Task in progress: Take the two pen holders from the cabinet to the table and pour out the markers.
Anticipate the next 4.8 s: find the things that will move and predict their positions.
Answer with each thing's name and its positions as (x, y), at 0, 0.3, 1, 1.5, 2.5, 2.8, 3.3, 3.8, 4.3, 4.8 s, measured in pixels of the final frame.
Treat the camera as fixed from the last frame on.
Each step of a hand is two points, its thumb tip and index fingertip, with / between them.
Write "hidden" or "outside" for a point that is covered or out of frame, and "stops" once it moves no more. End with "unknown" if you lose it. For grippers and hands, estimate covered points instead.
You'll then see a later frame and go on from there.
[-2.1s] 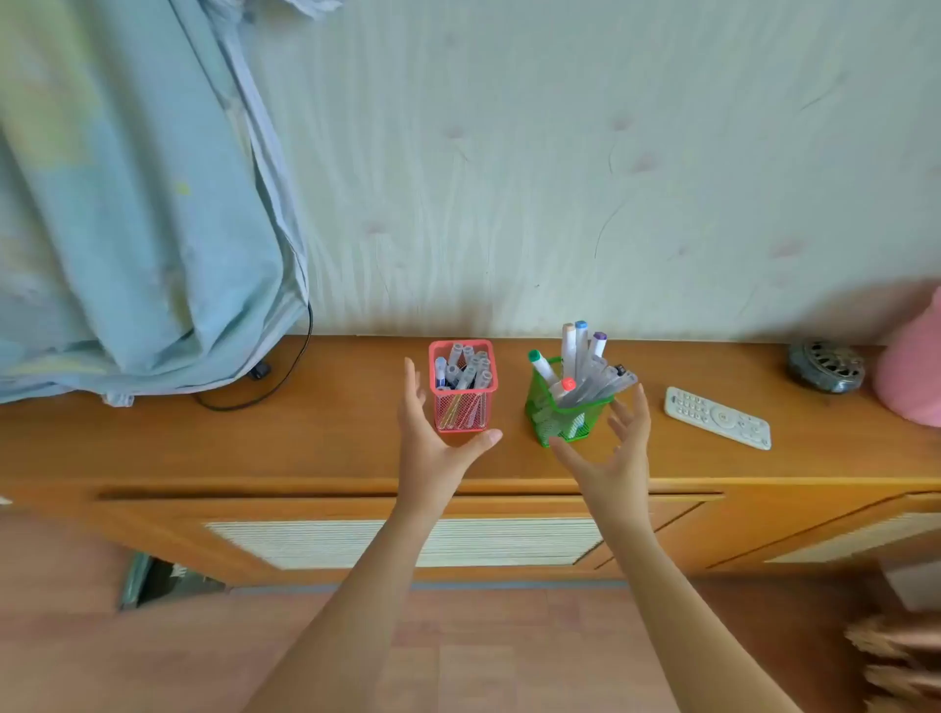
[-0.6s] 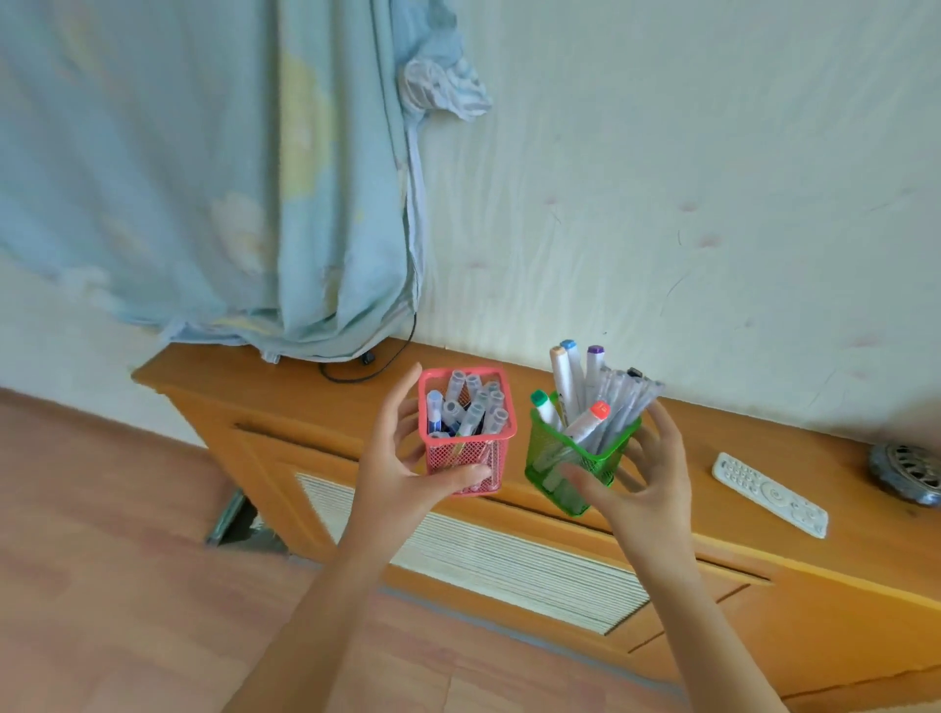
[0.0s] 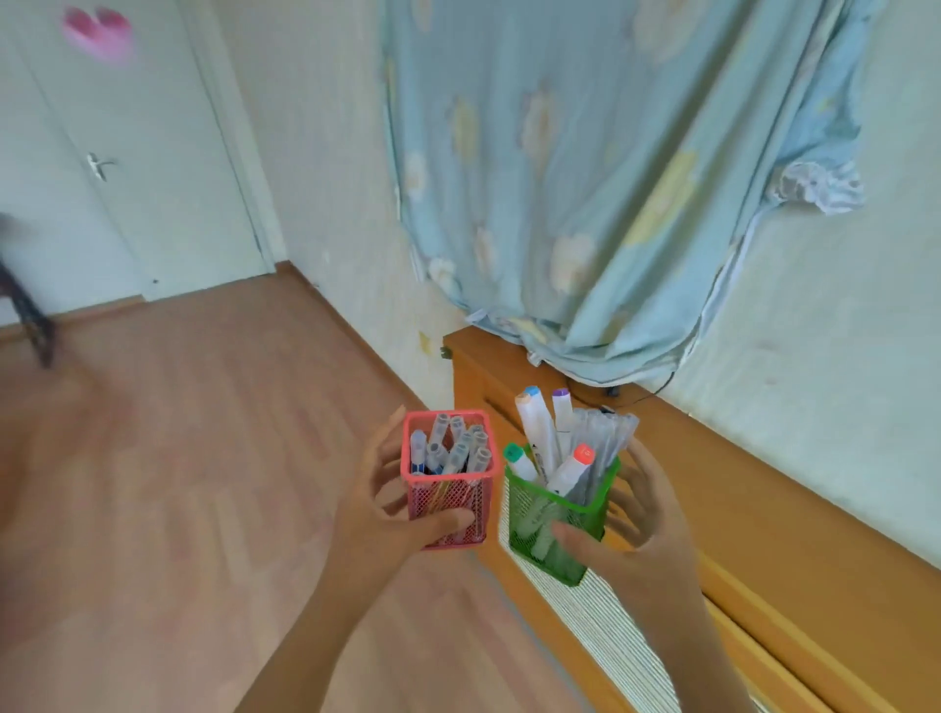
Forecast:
red mesh pen holder: (447, 482) (270, 442) (14, 367) outside outside outside outside outside outside outside
green mesh pen holder: (556, 526) (389, 476) (150, 381) (120, 288) outside outside outside outside outside outside
white marker with green ends: (522, 466) (341, 430) (87, 347) (62, 258) outside outside outside outside outside outside
white marker with orange-red ends: (570, 470) (398, 427) (159, 349) (118, 270) (0, 218) outside outside outside outside outside
left hand: (471, 530)/(416, 419) (299, 483)/(230, 387) (53, 397)/outside (37, 295)/outside outside outside outside outside outside outside
right hand: (551, 541)/(609, 440) (386, 489)/(420, 388) (141, 385)/(161, 315) (115, 288)/(116, 238) outside outside outside outside outside outside

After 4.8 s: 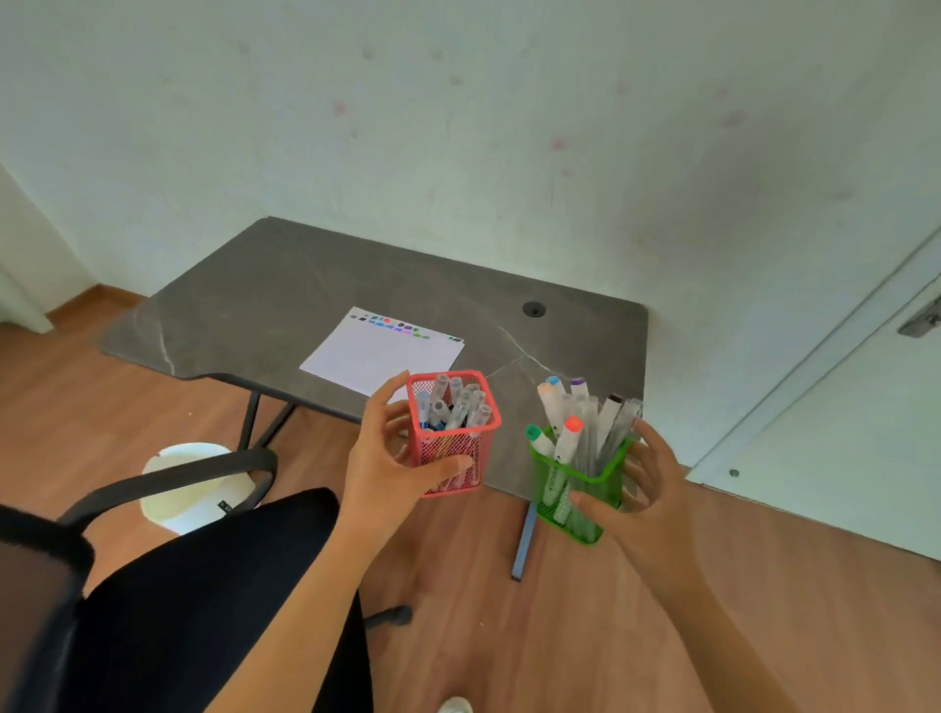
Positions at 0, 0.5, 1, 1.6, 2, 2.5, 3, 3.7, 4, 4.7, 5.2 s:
red mesh pen holder: (450, 434) (483, 332) (486, 319) (485, 313) (483, 311) (468, 301) (468, 291) (476, 277) (492, 281) (556, 310) (551, 346)
green mesh pen holder: (578, 490) (564, 364) (550, 338) (540, 331) (539, 323) (545, 319) (555, 307) (561, 297) (570, 295) (604, 331) (604, 360)
white marker with green ends: (543, 444) (537, 317) (524, 294) (511, 294) (511, 285) (480, 298) stops
white marker with orange-red ends: (566, 444) (549, 362) (537, 340) (526, 336) (513, 321) (497, 305) stops
left hand: (466, 468)/(415, 379) (492, 347)/(466, 296) (495, 325)/(474, 292) (497, 310)/(474, 291) (492, 305)/(474, 290) (478, 291)/(455, 283) (477, 282)/(459, 272) (488, 269)/(469, 263) (503, 266)/(481, 261) (560, 324)/(551, 294) (548, 371)/(545, 333)
right hand: (571, 504)/(621, 422) (554, 370)/(586, 323) (540, 334)/(570, 307) (529, 320)/(558, 310) (527, 308)/(546, 305) (532, 303)/(550, 299) (540, 292)/(556, 287) (544, 280)/(560, 272) (559, 282)/(579, 272) (595, 345)/(621, 320) (595, 379)/(624, 350)

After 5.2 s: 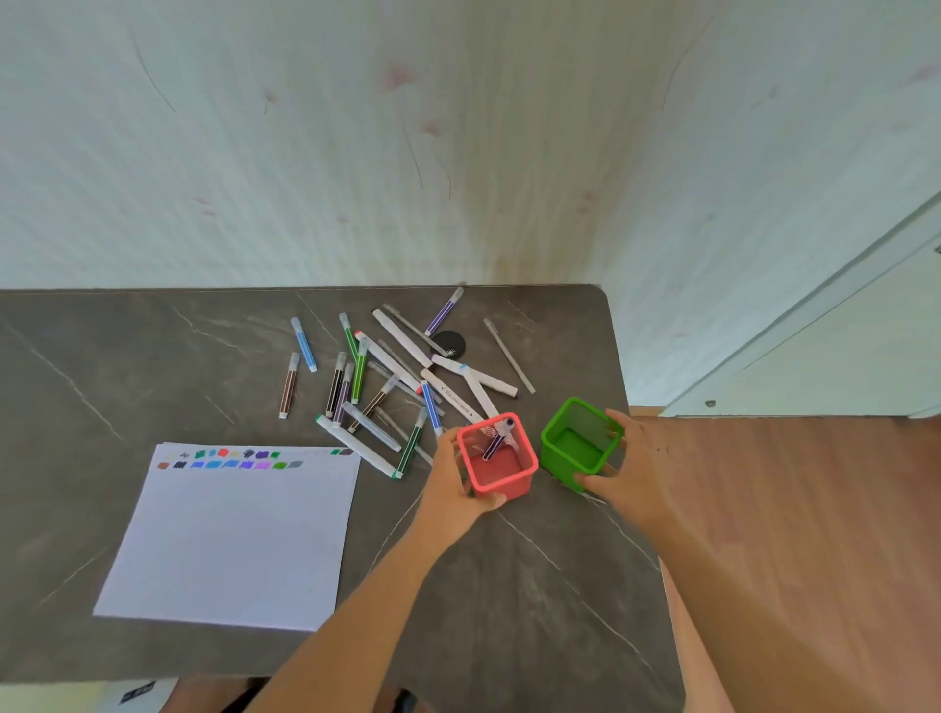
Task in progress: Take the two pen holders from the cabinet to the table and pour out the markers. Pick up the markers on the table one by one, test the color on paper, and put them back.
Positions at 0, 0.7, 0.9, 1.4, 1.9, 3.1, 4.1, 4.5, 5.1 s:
red mesh pen holder: (496, 459) (480, 435) (474, 431) (455, 418) (467, 423) (493, 455) stops
green mesh pen holder: (579, 444) (572, 449) (570, 448) (546, 421) (555, 426) (571, 440) (579, 441) stops
left hand: (503, 507)/(479, 439) (470, 423)/(464, 434) (452, 410)/(454, 434) (425, 400)/(449, 452) (462, 415)/(431, 403) (498, 497)/(468, 431) (372, 624)/(348, 562) (331, 551)/(332, 494) (298, 521)/(304, 472)
right hand: (574, 485)/(603, 417) (562, 478)/(599, 416) (561, 471)/(597, 409) (531, 433)/(565, 371) (541, 441)/(574, 382) (556, 478)/(601, 412) (449, 605)/(463, 528) (368, 543)/(405, 492) (304, 524)/(336, 481)

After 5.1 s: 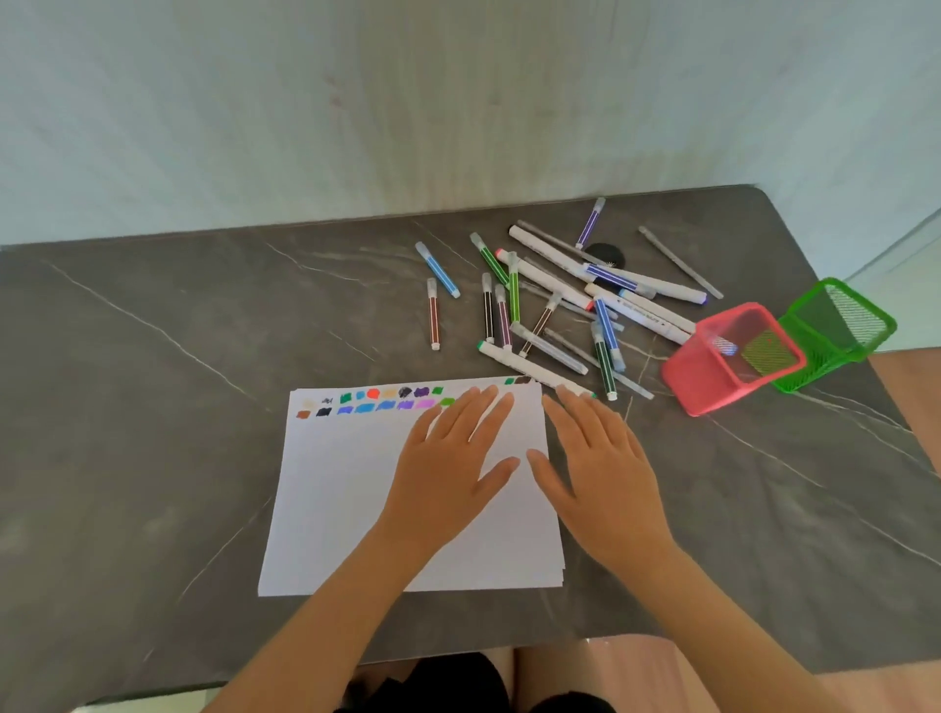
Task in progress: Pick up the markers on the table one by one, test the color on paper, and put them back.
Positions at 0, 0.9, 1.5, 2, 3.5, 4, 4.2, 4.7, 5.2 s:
white marker with green ends: (534, 370) (534, 370) (534, 370) (530, 382) (506, 381) (507, 392) (513, 392) (519, 394) (556, 381)
left hand: (520, 450)/(502, 398) (451, 466)/(439, 406) (441, 457)/(439, 393) (439, 455)/(437, 389) (458, 409)/(460, 393) (455, 415)/(456, 416) (462, 416)/(462, 414) (468, 419)/(468, 423) (431, 415)/(429, 392)
right hand: (534, 451)/(552, 402) (501, 473)/(518, 423) (494, 419)/(509, 376) (499, 406)/(509, 371) (475, 385)/(475, 391) (483, 387)/(470, 404) (489, 386)/(477, 404) (497, 385)/(484, 406) (531, 374)/(514, 390)

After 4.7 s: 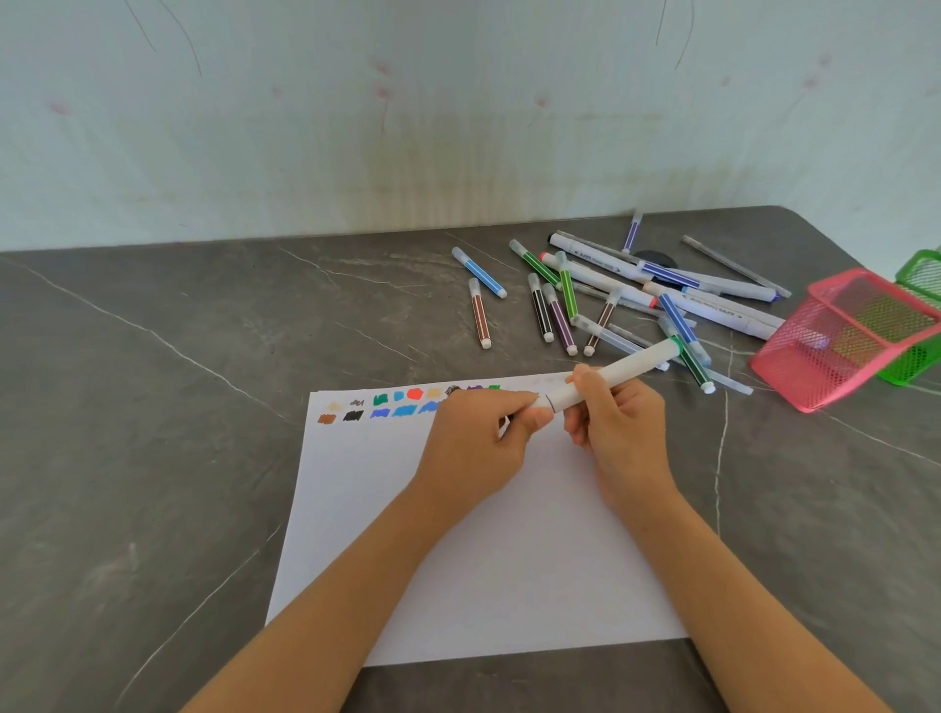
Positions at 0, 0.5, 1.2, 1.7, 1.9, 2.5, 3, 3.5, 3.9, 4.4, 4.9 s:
white marker with green ends: (606, 376) (647, 363) (631, 360) (632, 366) (635, 365) (644, 364) (645, 364) (652, 363) (663, 360) (644, 359) (616, 367)
white paper stack with color swatches: (479, 520) (487, 517) (486, 514) (485, 493) stops
left hand: (549, 403)/(543, 416) (494, 407)/(489, 383) (518, 384)/(523, 355) (517, 387)/(524, 366) (517, 387)/(523, 365) (517, 386)/(525, 366) (517, 386)/(525, 365) (517, 385)/(526, 365) (514, 386)/(511, 357) (525, 374)/(525, 357) (539, 385)/(541, 374)
right hand: (578, 366)/(564, 391) (619, 351)/(600, 370) (577, 375)/(574, 369) (573, 379)/(574, 370) (573, 377)/(574, 370) (580, 375)/(583, 368) (582, 376)/(585, 368) (584, 375)/(591, 366) (594, 366)/(597, 358) (591, 369)/(581, 352) (568, 378)/(570, 357)

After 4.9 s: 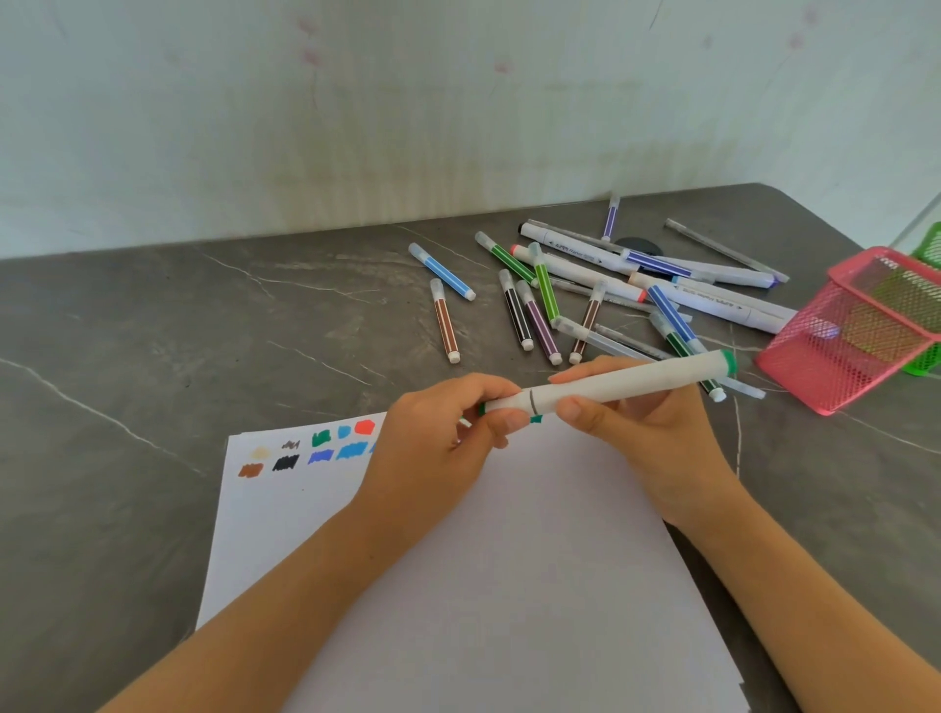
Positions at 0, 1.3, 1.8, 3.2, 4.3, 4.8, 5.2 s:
white marker with green ends: (617, 385) (845, 344) (803, 477) (868, 506) stops
small gray marker: (597, 338) (597, 338) (597, 338) (594, 342) (691, 324) (624, 367) (625, 382)
left hand: (522, 409)/(523, 394) (758, 419)/(751, 395) (691, 372)/(685, 315) (561, 327)/(565, 291) (499, 392)/(500, 400) (510, 409)/(517, 386) (514, 417)/(519, 394)
right hand: (559, 403)/(559, 375) (851, 340)/(895, 267) (780, 430)/(788, 386) (636, 370)/(624, 314) (690, 315)/(672, 327) (583, 384)/(580, 383) (575, 394)/(573, 394)

